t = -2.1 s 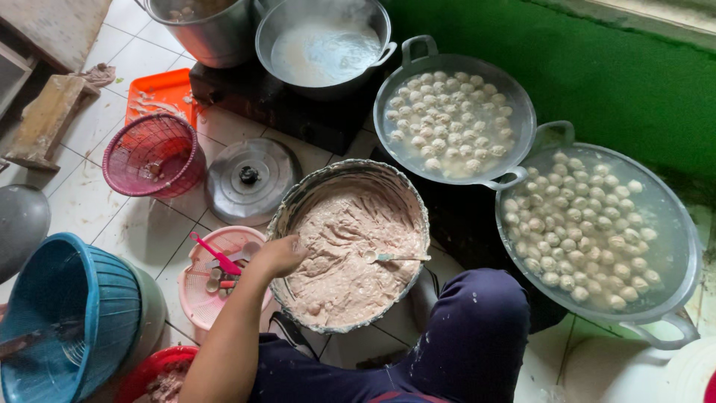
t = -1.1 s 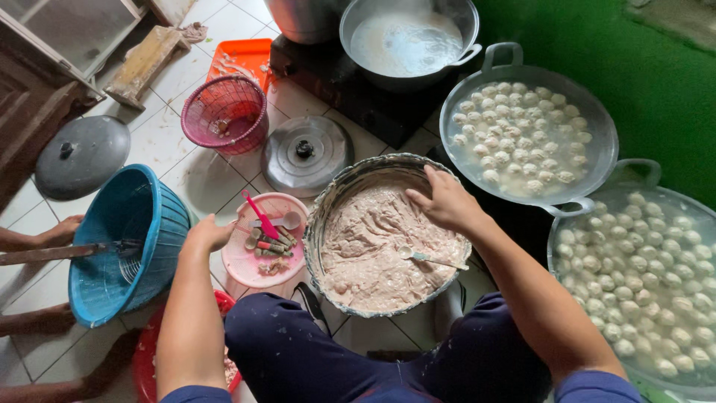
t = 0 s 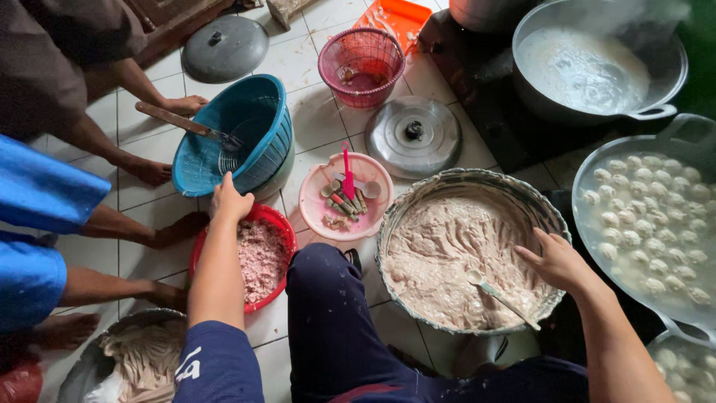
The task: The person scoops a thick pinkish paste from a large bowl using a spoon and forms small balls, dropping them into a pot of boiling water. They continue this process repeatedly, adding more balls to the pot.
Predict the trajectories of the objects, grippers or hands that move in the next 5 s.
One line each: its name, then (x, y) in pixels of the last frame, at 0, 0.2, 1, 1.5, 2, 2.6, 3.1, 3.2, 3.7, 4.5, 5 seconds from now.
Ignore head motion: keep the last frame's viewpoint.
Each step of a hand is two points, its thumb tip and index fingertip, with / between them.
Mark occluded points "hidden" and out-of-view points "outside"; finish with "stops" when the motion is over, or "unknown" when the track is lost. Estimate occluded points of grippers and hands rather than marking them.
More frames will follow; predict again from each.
wire skimmer with wooden handle: (207, 132) (207, 132) (207, 132) (207, 132) (225, 160) (226, 157) (281, 107) (345, 95) outside outside outside
blue plastic colander basket: (233, 139) (228, 141) (247, 137) (257, 143) stops
left hand: (252, 194)/(227, 169) (253, 197)/(228, 167) (310, 176)/(294, 154) (235, 180)/(212, 152) (213, 201)/(186, 182) (225, 209)/(206, 207) (285, 169)/(270, 168) (342, 159)/(330, 157) (649, 244)/(625, 216) (450, 242)/(446, 219) (445, 250)/(444, 224)
right hand: (515, 250)/(537, 226) (517, 252)/(539, 228) (514, 244)/(532, 221) (514, 252)/(533, 234) (517, 260)/(531, 242) (512, 260)/(527, 240) (445, 253)/(451, 216) (424, 250)/(433, 207) (601, 276)/(617, 255) (691, 389)/outside (641, 351)/(650, 347)

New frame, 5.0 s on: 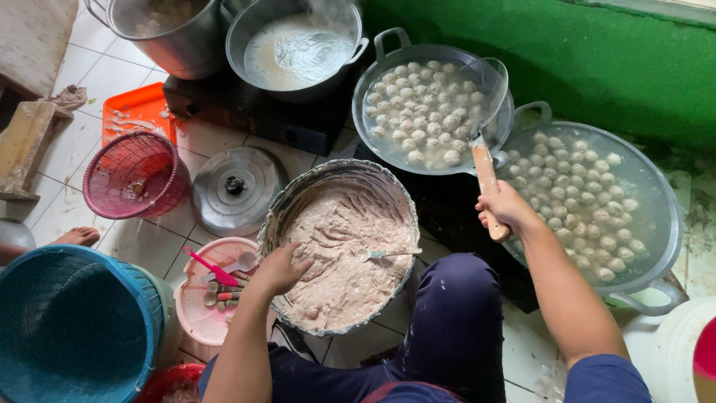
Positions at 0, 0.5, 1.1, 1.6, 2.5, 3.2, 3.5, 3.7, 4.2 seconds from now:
wire skimmer with wooden handle: (479, 146) (463, 144) (467, 118) (362, 43) (321, 47) (499, 126) (479, 159) (472, 159) (450, 163)
scoopful of meatballs: hidden (448, 103) (452, 68) outside (291, 61) stops
left hand: (312, 262)/(297, 241) (285, 230)/(285, 211) (290, 241)/(280, 227) (303, 251)/(298, 230) (307, 258)/(301, 236) stops
right hand: (480, 198)/(483, 190) (471, 202)/(469, 192) (483, 203)/(480, 185) (395, 123)/(393, 109) (367, 115)/(364, 87) (509, 202)/(515, 176) (490, 225)/(493, 207) (485, 228)/(486, 211) (469, 226)/(469, 212)

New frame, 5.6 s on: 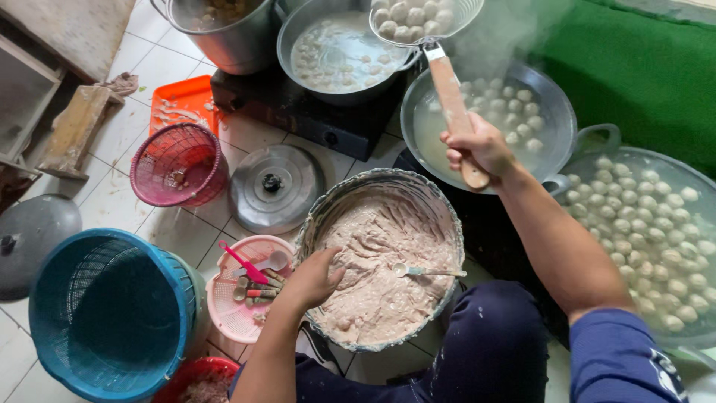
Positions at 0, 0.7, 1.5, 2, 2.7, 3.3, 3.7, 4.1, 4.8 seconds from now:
wire skimmer with wooden handle: (437, 58) (383, 56) (556, 160) (503, 193) (504, 156) (517, 121) (431, 65) (392, 75) (662, 162)
scoopful of meatballs: (414, 17) (347, 54) hidden hidden hidden hidden hidden hidden hidden
scoopful of meatballs: (503, 110) (503, 110) (503, 110) (498, 135) (504, 110) (512, 61) (414, 14) (375, 53) hidden
right hand: (451, 141)/(450, 121) (411, 127)/(407, 97) (557, 237)/(563, 215) (536, 246)/(526, 236) (513, 220)/(509, 200) (526, 212)/(521, 183) (446, 141)/(442, 120) (395, 132)/(397, 115) (610, 268)/(646, 238)

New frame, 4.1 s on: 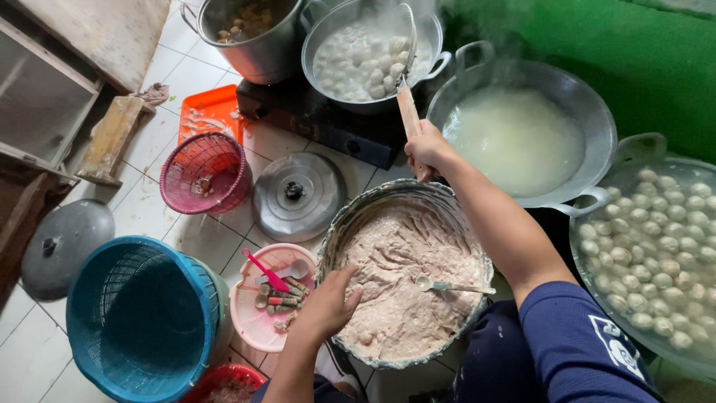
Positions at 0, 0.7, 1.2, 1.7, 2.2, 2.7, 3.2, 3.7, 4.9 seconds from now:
wire skimmer with wooden handle: (404, 87) (702, 178) outside outside outside outside stops
large bowl of pink paste: (404, 272) (404, 272) (404, 257) (394, 261) (384, 255) (377, 253) (380, 258) stops
small metal scoop spoon: (452, 287) (452, 287) (452, 287) (452, 287) (452, 287) (452, 287) (425, 273) (454, 187) (502, 173)
left hand: (360, 293)/(354, 268) (353, 293)/(344, 268) (347, 296)/(315, 307) (329, 307)/(319, 307) (319, 306)/(314, 305) (312, 297)/(285, 290) (347, 261)/(327, 247) (352, 236)/(332, 225) (402, 213)/(392, 216)
right hand: (408, 148)/(410, 130) (644, 296)/(686, 265) (671, 359)/outside (672, 369)/outside (678, 396)/outside (602, 317)/(607, 300) (443, 276)/(436, 273) (468, 210)/(464, 194) (511, 184)/(513, 180)

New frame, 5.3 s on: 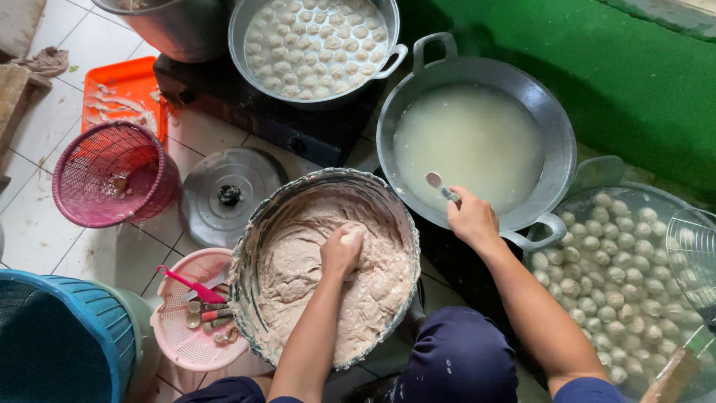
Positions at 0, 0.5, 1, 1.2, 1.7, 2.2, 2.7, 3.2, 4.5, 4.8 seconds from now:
small metal scoop spoon: (447, 193) (408, 219) (403, 233) (418, 216) (445, 205) (412, 232) (437, 208) (405, 245) (447, 203) (444, 203)
left hand: (361, 235)/(350, 237) (386, 215)/(376, 222) (382, 235)/(364, 227) (364, 230)/(337, 212) (380, 240)/(367, 243) (398, 228)/(385, 231) (391, 245)/(373, 245) (399, 237)/(391, 237) (330, 253)/(304, 253) (386, 235)/(378, 242)
right hand: (451, 204)/(452, 190) (418, 231)/(412, 214) (414, 237)/(402, 230) (430, 226)/(417, 217) (451, 213)/(445, 202) (422, 244)/(416, 228) (442, 218)/(437, 205) (417, 254)/(406, 240) (456, 215)/(450, 198) (448, 214)/(446, 205)

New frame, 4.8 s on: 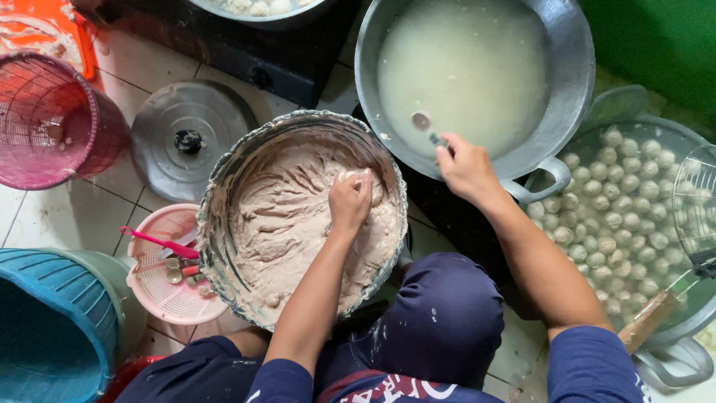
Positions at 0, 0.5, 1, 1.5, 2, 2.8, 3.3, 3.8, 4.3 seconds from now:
small metal scoop spoon: (434, 138) (397, 181) (404, 170) (423, 153) (395, 190) (394, 191) (440, 139) (394, 190) (425, 153)
left hand: (370, 176)/(362, 184) (382, 178)/(370, 179) (381, 175)/(370, 175) (382, 185)/(363, 190) (387, 180)/(383, 178) (385, 180)/(379, 174) (362, 180)/(349, 180) (387, 179)/(378, 178) (384, 177)/(370, 183)
right hand: (438, 150)/(436, 139) (409, 187)/(397, 177) (419, 178)/(408, 161) (430, 163)/(421, 140) (408, 203)/(391, 180) (405, 198)/(390, 182) (448, 151)/(444, 138) (407, 198)/(397, 189) (439, 165)/(431, 148)

